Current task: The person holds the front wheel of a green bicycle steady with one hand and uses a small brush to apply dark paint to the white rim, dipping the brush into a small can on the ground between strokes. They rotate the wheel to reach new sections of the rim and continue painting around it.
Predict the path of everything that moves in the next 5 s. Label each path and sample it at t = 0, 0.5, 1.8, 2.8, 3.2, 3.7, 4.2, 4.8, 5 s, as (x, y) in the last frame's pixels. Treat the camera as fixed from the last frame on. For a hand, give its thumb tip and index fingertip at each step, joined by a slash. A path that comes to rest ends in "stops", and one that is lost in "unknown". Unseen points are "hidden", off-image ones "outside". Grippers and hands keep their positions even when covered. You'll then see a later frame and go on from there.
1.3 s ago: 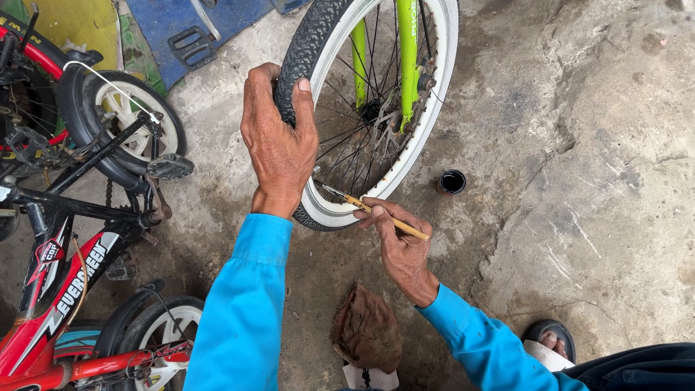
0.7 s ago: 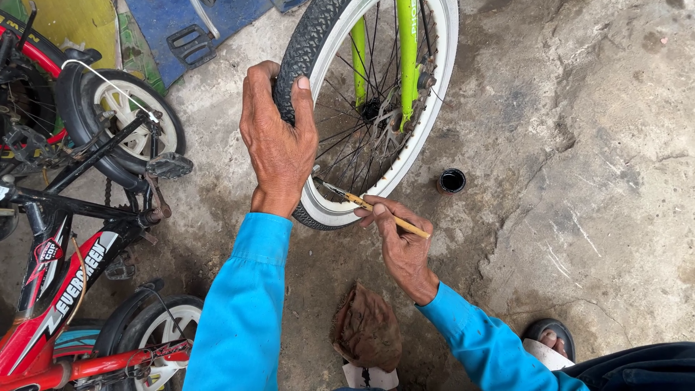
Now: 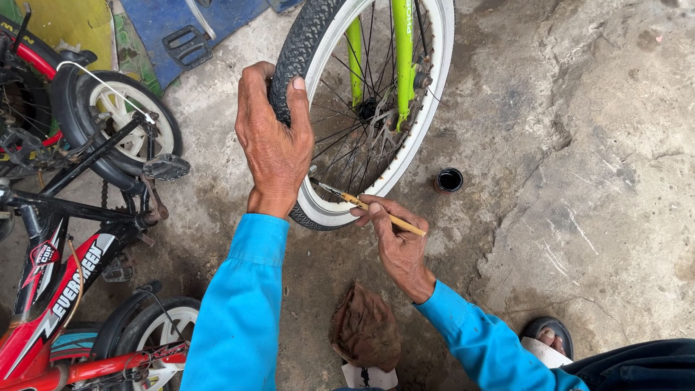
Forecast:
small wooden-handled paintbrush: (372, 209) (371, 203) (378, 199) (410, 178) (420, 175) (403, 168) stops
right hand: (374, 206)/(363, 198) (379, 201)/(368, 192) (377, 204)/(379, 181) (419, 171)/(405, 162) (432, 165)/(416, 158) (421, 166)/(407, 160) (415, 170)/(403, 164) (417, 167)/(405, 162) (419, 165)/(406, 161)

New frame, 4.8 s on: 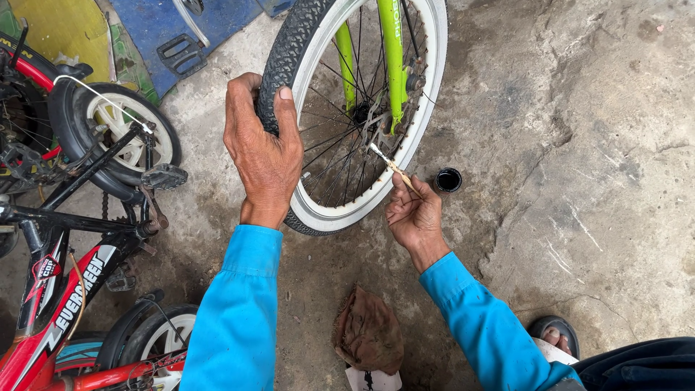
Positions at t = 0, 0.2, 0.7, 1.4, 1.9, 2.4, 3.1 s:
small wooden-handled paintbrush: (396, 171) (398, 173) (412, 174) (399, 193) (384, 197) (377, 191) (376, 194)
right hand: (414, 169)/(401, 165) (415, 167)/(402, 164) (425, 164)/(411, 160) (395, 191)/(403, 169) (377, 192)/(397, 170) (370, 186)/(388, 168) (369, 189)/(386, 171)

